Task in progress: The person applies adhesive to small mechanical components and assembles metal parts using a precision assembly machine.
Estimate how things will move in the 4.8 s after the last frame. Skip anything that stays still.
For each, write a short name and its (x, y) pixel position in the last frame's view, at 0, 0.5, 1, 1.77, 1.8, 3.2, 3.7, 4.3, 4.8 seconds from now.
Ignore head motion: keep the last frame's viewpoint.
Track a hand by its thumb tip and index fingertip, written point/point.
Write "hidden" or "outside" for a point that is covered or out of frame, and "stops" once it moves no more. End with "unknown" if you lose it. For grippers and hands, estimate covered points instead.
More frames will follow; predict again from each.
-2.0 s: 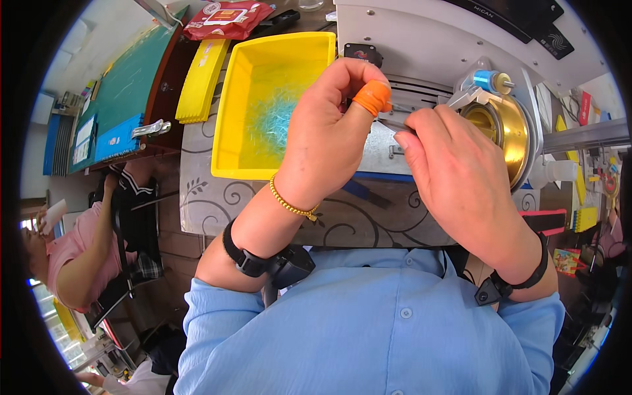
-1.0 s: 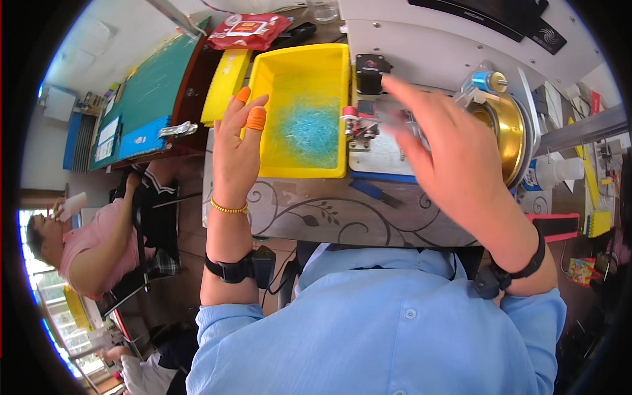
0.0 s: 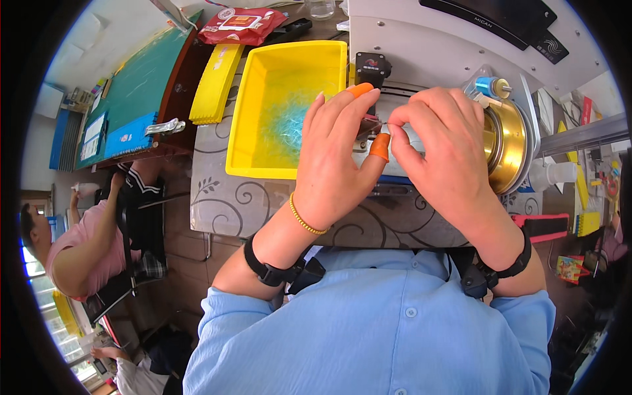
left hand: (377, 139)/(378, 96) (373, 139)/(377, 95) (434, 198)/(450, 136) (537, 149)/(534, 131) (537, 148)/(534, 132) (539, 182)/(537, 189) (512, 201)/(510, 210) (508, 207)/(505, 215) (515, 255)/(516, 248)
right hand: (401, 127)/(409, 125) (402, 126)/(408, 125) (520, 210)/(532, 201) (553, 171)/(567, 170) (547, 169)/(562, 166) (590, 150)/(585, 144) (563, 161)/(560, 159) (563, 162)/(555, 161) (560, 157)/(557, 153)

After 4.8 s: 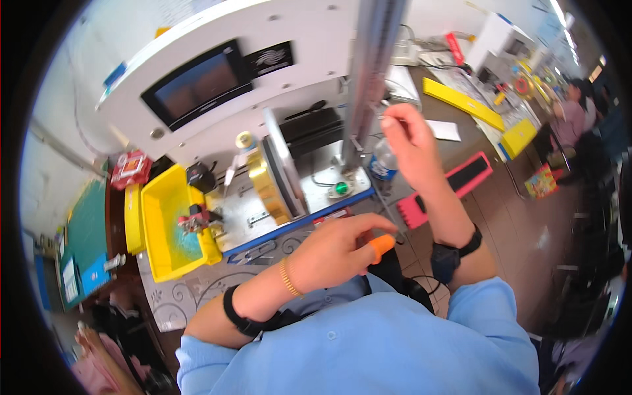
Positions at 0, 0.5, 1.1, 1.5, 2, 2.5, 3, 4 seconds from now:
left hand: (385, 243)/(390, 235) (332, 239)/(333, 201) (325, 246)/(325, 227) (319, 249)/(314, 237) (312, 267)/(304, 223) (389, 246)/(397, 210) (397, 232)/(410, 198) (396, 237)/(410, 196)
right hand: (383, 121)/(382, 119) (400, 159)/(403, 151) (344, 241)/(350, 235) (338, 253)/(332, 243) (534, 235)/(529, 227) (561, 209)/(557, 205) (487, 173)/(486, 174) (486, 176)/(486, 178)

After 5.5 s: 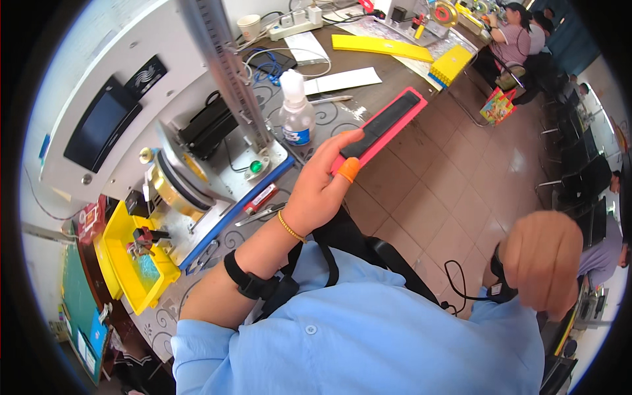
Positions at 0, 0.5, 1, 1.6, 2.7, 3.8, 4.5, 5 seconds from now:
gold winding wheel with blue spool: (178, 190) (178, 190) (178, 190) (178, 190) (178, 190) (189, 184) (162, 193) (162, 193)
left hand: (354, 165)/(358, 133) (362, 165)/(374, 134) (346, 180)/(356, 151) (256, 102)/(280, 97) (279, 167)/(294, 169) (185, 196)/(196, 175) (186, 236)/(181, 228) (158, 260)/(149, 256)

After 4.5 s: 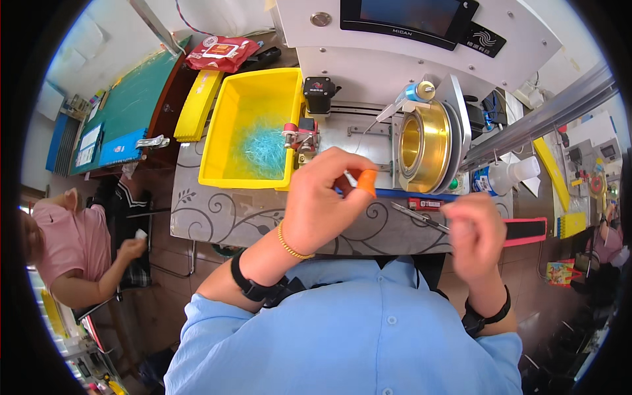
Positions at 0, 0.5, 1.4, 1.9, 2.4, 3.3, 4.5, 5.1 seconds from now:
gold winding wheel with blue spool: (423, 146) (423, 146) (411, 147) (388, 138) stops
left hand: (367, 180)/(372, 170) (304, 166)/(300, 155) (344, 141)/(369, 134) (364, 136)/(373, 131) (366, 156)/(378, 143) (353, 131)/(366, 128) (296, 162)/(295, 159) (285, 163)/(289, 158)
right hand: (449, 222)/(447, 207) (341, 143)/(351, 140) (396, 78)/(406, 79) (372, 111)/(376, 90) (390, 123)/(392, 116) (372, 133)/(374, 122) (418, 231)/(421, 224) (419, 228)/(423, 223)

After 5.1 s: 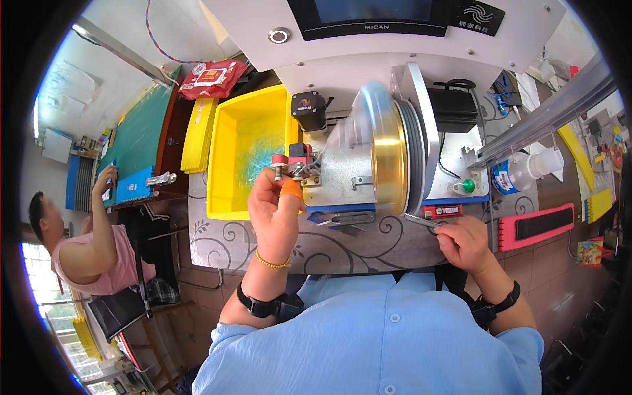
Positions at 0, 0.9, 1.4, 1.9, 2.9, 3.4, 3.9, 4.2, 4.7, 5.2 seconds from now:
white plastic glue bottle: (545, 163) (545, 163) (545, 163) (545, 163) (545, 163) (605, 191) (348, 123) (329, 121) (327, 120) (358, 113)
left hand: (286, 189)/(290, 184) (297, 185)/(291, 188) (297, 188)/(290, 188) (298, 188)/(290, 189) (279, 185)/(283, 186) (307, 197)/(307, 190) (326, 194)/(319, 188) stops
right hand: (437, 237)/(441, 232) (439, 232)/(443, 231) (440, 233)/(443, 230) (439, 232)/(443, 230) (550, 183)/(568, 168) (608, 193)/(604, 182) (373, 135)/(383, 80) (350, 138)/(366, 88) (348, 137)/(361, 90) (376, 127)/(389, 86)

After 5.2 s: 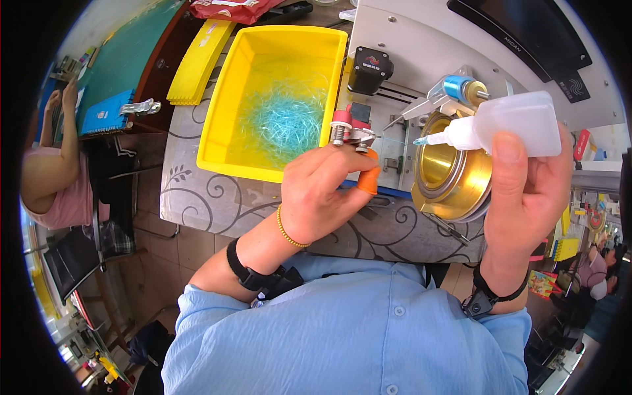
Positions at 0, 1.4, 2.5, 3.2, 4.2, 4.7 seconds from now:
small metal thread snips: (370, 202) (370, 202) (428, 249) (406, 148) (403, 145) (400, 145)
white plastic glue bottle: (507, 126) (564, 208) (553, 207) stops
left hand: (368, 169)/(368, 164) (330, 158)/(329, 152) (396, 131)/(396, 124) unknown
right hand: (501, 141)/(512, 106) (563, 210)/(571, 209) (415, 257)/(426, 244) (407, 167)/(417, 157) (404, 162)/(422, 164) (401, 160)/(421, 162)

